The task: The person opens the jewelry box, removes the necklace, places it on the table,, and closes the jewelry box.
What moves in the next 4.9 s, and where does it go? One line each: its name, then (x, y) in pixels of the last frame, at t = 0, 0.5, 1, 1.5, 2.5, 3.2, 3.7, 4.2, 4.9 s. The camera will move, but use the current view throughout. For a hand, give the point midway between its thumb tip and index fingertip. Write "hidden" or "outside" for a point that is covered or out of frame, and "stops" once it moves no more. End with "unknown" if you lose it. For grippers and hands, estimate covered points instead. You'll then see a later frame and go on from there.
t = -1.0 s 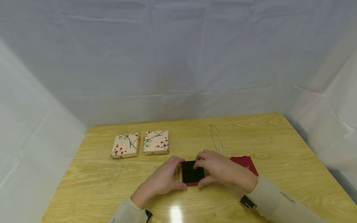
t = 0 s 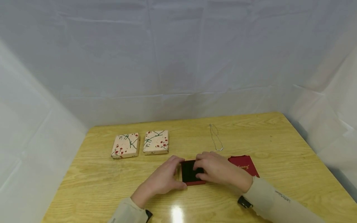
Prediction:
red jewelry box base: (193, 173) (194, 173) (193, 173) (193, 173) (193, 173) (193, 174) (193, 181) (190, 184) (190, 184)
red box lid with gold lettering: (244, 167) (244, 167) (244, 167) (239, 169) (236, 166) (217, 163) (199, 165) (191, 168) (190, 169)
right hand: (190, 172) (196, 166) (213, 163) (228, 167) (230, 165) (210, 162) (195, 164) (187, 167) (186, 168)

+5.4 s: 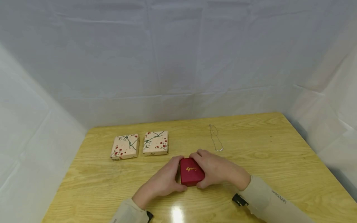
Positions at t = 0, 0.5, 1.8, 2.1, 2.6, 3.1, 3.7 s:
red jewelry box base: (191, 184) (192, 184) (192, 185) (193, 185) (194, 183) (195, 171) (195, 154)
red box lid with gold lettering: (192, 170) (192, 171) (192, 172) (193, 173) (193, 170) (196, 158) (196, 143)
left hand: (181, 169) (181, 170) (183, 172) (182, 172) (181, 168) (179, 162) (176, 162)
right hand: (189, 170) (189, 171) (188, 172) (189, 171) (191, 168) (193, 156) (193, 142)

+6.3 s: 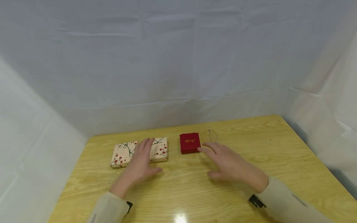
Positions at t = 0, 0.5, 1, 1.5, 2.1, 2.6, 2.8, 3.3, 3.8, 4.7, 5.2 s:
cream floral box lid: (156, 149) (156, 149) (157, 149) (158, 149) (160, 150) (167, 153) (172, 157) (183, 166) (192, 172) (195, 172) (195, 173)
cream jewelry box base: (158, 160) (158, 160) (160, 160) (160, 160) (163, 161) (169, 166) (174, 170) (185, 180) (193, 186) (195, 188) (195, 190)
left hand: (154, 151) (155, 148) (155, 148) (155, 149) (157, 149) (163, 154) (167, 157) (178, 165) (185, 172) (182, 173) (182, 174)
right hand: (197, 159) (199, 169) (201, 172) (200, 173) (199, 170) (194, 166) (192, 164) (186, 164) (186, 169) (191, 170) (192, 171)

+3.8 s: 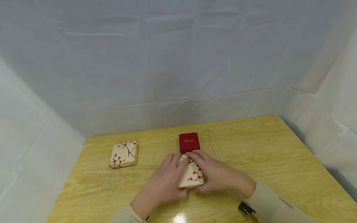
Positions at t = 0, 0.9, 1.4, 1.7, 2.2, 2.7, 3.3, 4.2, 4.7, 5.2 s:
cream floral box lid: (191, 171) (194, 172) (194, 173) (194, 174) (195, 174) (194, 173) (193, 172) (195, 172) (201, 171) (215, 168)
left hand: (183, 171) (181, 172) (181, 174) (182, 175) (181, 175) (181, 174) (179, 172) (177, 172) (176, 174) (176, 177)
right hand: (185, 169) (190, 170) (191, 171) (191, 172) (191, 173) (190, 172) (190, 172) (191, 171) (197, 170) (210, 167)

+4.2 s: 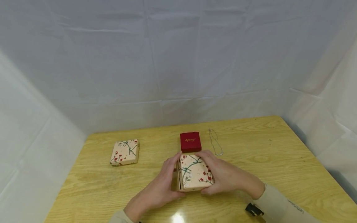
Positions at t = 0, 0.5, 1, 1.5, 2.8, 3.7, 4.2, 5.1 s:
cream floral box lid: (196, 172) (202, 172) (217, 169) (229, 168) (251, 171) (254, 173) stops
cream jewelry box base: (189, 190) (188, 183) (189, 181) (189, 182) (189, 183) stops
left hand: (178, 171) (177, 173) (177, 176) stops
right hand: (192, 170) (198, 169) (211, 167) (222, 166) (244, 168) (246, 170) (221, 165) (193, 171)

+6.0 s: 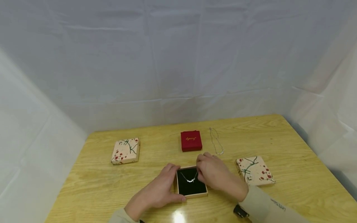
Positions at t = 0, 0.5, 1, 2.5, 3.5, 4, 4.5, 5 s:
cream jewelry box base: (192, 182) (191, 182) (191, 182) (191, 188) stops
black necklace display pad: (191, 181) (191, 182) (191, 181) (190, 172) (189, 172) (187, 171) stops
silver necklace with beaded pendant: (191, 180) (190, 181) (190, 182) (190, 172) (189, 171) (187, 170) stops
left hand: (179, 179) (179, 179) (179, 179) (178, 179) (178, 169) (177, 168) stops
right hand: (195, 171) (196, 171) (195, 171) (192, 159) (192, 157) (189, 158) (184, 168) (184, 169)

